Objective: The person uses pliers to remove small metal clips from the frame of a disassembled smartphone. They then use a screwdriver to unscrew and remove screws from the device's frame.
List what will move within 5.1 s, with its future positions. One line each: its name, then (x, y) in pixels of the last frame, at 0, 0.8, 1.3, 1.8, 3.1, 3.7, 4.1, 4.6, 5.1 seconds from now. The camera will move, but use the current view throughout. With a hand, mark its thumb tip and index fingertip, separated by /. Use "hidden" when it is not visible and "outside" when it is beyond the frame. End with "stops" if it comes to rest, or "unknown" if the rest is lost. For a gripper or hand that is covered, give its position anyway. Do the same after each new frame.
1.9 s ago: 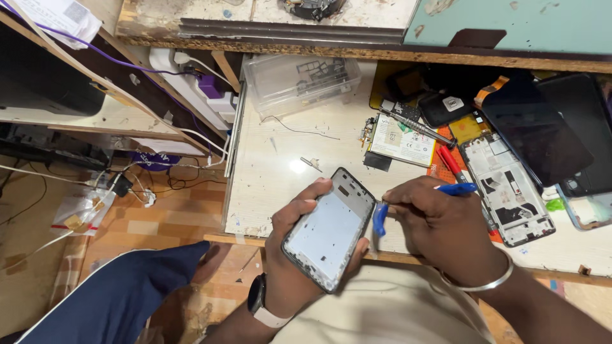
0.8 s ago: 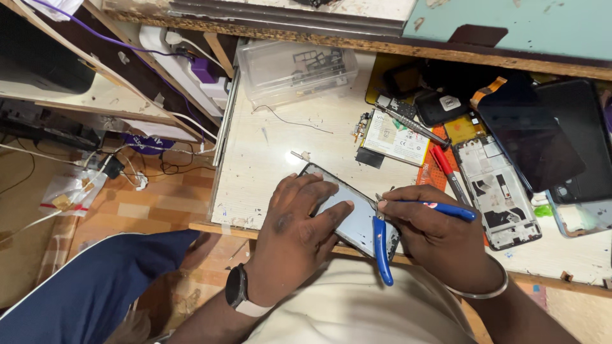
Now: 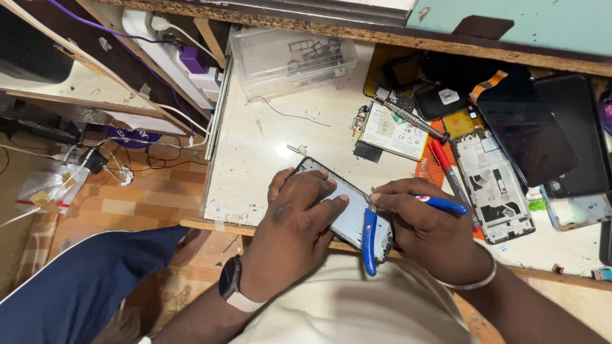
smartphone frame with pale inner plate: (342, 209) (337, 214) (346, 217) (348, 225) (342, 219) stops
blue-handled cutting pliers: (390, 214) (374, 208) (373, 199) (405, 235) (407, 230) (428, 245) (423, 238) (395, 221) (409, 234)
left hand: (327, 227)/(346, 201) (329, 232)/(342, 206) (331, 230)/(346, 209) (333, 241)/(349, 214) (326, 231)/(342, 207) stops
right hand: (386, 208)/(376, 200) (365, 208)/(354, 195) (367, 199)/(355, 185) (396, 229)/(387, 220) (397, 226)/(392, 217) (413, 233)/(410, 226) (410, 229)/(406, 222) (394, 222)/(378, 210) (398, 229)/(390, 221)

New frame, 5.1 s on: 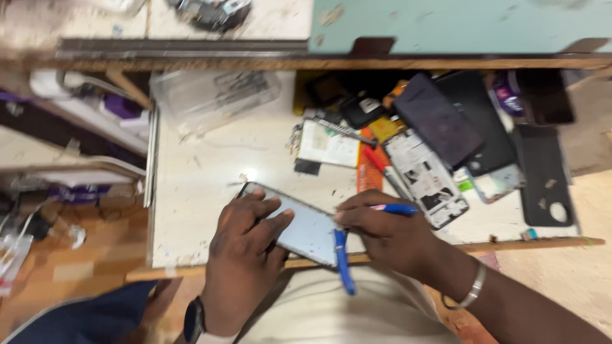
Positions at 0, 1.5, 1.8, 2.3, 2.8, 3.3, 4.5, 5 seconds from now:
smartphone frame with pale inner plate: (289, 224) (288, 221) (285, 221) (302, 222) (306, 228) stops
blue-handled cutting pliers: (360, 227) (318, 202) (310, 197) (322, 196) (344, 209) (332, 199) (311, 187) (359, 202)
left hand: (279, 242)/(289, 212) (275, 237)/(282, 211) (272, 238)/(274, 212) (268, 230)/(263, 185) (272, 229)/(271, 190) (276, 231)/(274, 194) (272, 234)/(274, 191) (273, 229)/(269, 192)
right hand: (350, 224)/(340, 218) (315, 207)/(301, 198) (306, 196)/(289, 189) (313, 195)/(300, 191) (337, 206)/(325, 201) (327, 198)/(312, 195) (306, 184)/(294, 185) (345, 207)/(340, 201)

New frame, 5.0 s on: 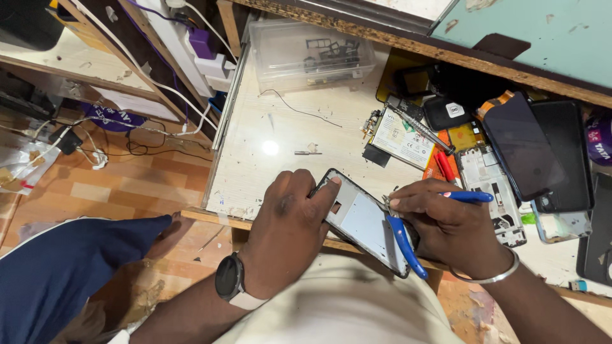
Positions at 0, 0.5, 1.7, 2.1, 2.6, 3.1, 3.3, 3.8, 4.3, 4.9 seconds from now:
smartphone frame with pale inner plate: (363, 223) (365, 224) (366, 225) (368, 224) (368, 223) (369, 225) (362, 218) (353, 211) stops
blue-handled cutting pliers: (417, 214) (393, 192) (419, 209) (406, 197) (383, 185) (377, 182) (402, 193) (411, 218) (403, 218) (409, 220)
left hand: (327, 216)/(337, 179) (323, 218)/(339, 182) (321, 223)/(337, 184) (322, 220)/(337, 182) (320, 218)/(338, 182) (321, 220)/(338, 184) (322, 217)/(331, 175) (327, 217)/(323, 166) stops
right hand: (399, 215)/(399, 207) (381, 194)/(370, 187) (403, 212)/(396, 202) (387, 203)/(382, 195) (366, 191)/(365, 182) (363, 190)/(360, 184) (386, 201)/(380, 188) (396, 218)/(392, 205) (390, 214)/(387, 199) (393, 217)/(389, 202)

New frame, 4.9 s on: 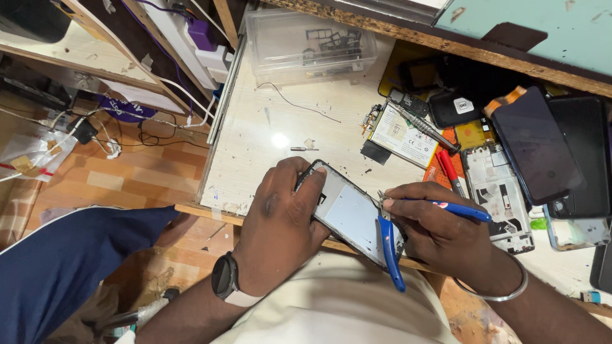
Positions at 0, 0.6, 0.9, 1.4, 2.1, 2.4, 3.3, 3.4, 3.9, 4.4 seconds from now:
smartphone frame with pale inner plate: (350, 214) (350, 215) (349, 213) (350, 212) (352, 214) (353, 215) (361, 227) (361, 227) (361, 234) (358, 240)
blue-handled cutting pliers: (408, 223) (395, 204) (390, 200) (375, 197) (366, 187) (368, 184) (357, 177) (358, 178) (356, 186) (362, 191)
left hand: (321, 216)/(321, 167) (320, 220)/(320, 169) (319, 221)/(319, 167) (319, 219)/(318, 168) (321, 225)/(320, 171) (323, 216)/(322, 170) (312, 205)/(323, 186) (311, 207)/(322, 187) stops
right hand: (392, 219)/(387, 203) (386, 205)/(377, 195) (381, 198)/(374, 191) (362, 196)/(355, 183) (359, 180)/(349, 174) (357, 182)/(350, 178) (348, 172)/(343, 170) (348, 175)/(343, 172) (341, 186)/(340, 182) (361, 186)/(354, 181)

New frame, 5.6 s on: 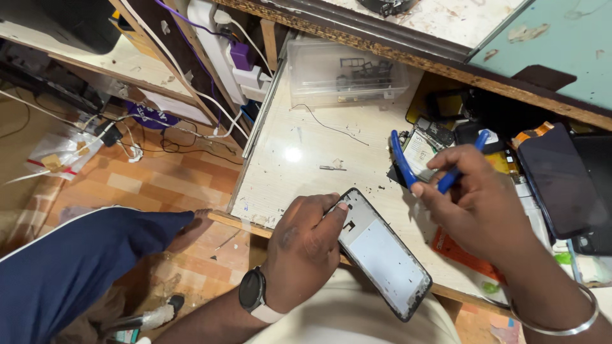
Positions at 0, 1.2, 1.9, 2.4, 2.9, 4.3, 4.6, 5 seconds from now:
smartphone frame with pale inner plate: (380, 253) (381, 266) (378, 265) (379, 258) (379, 258) (389, 258) (390, 255) (382, 252)
blue-handled cutting pliers: (432, 179) (415, 186) stops
left hand: (331, 227)/(346, 203) (331, 233)/(351, 208) (330, 232)/(348, 210) (323, 235)/(345, 207) (321, 233)/(342, 205) (325, 228)/(340, 202) stops
right hand: (420, 192)/(437, 172) (389, 224)/(392, 217) (389, 179)/(396, 184) (381, 231)/(391, 228) (431, 196)/(453, 214) (551, 163)/(524, 181) (461, 208)/(472, 218) (415, 245)/(427, 250)

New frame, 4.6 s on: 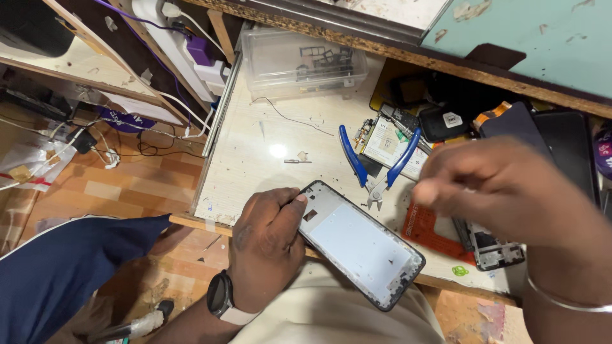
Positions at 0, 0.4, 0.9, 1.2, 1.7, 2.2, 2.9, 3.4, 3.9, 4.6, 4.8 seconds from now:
smartphone frame with pale inner plate: (358, 245) (350, 242) (348, 240) (345, 235) (346, 236) (348, 233) (356, 242) (360, 255) stops
left hand: (292, 221)/(304, 194) (293, 222)/(303, 194) (291, 225)/(301, 194) (295, 222)/(302, 195) (292, 219)/(302, 194) (291, 224)/(301, 195) (314, 239)/(297, 222) (306, 254)/(334, 226) (308, 255)/(335, 224) (319, 255)/(336, 226) (312, 252)/(337, 226)
right hand: (423, 193)/(436, 202) (384, 233)/(397, 237) (372, 240)/(390, 235) (384, 228)/(392, 233) (403, 235)/(415, 239) (387, 251)/(396, 220) (401, 225)/(388, 219) (385, 233)/(382, 228) (382, 228)/(389, 222) (374, 233)/(377, 224) (386, 241)/(377, 226)

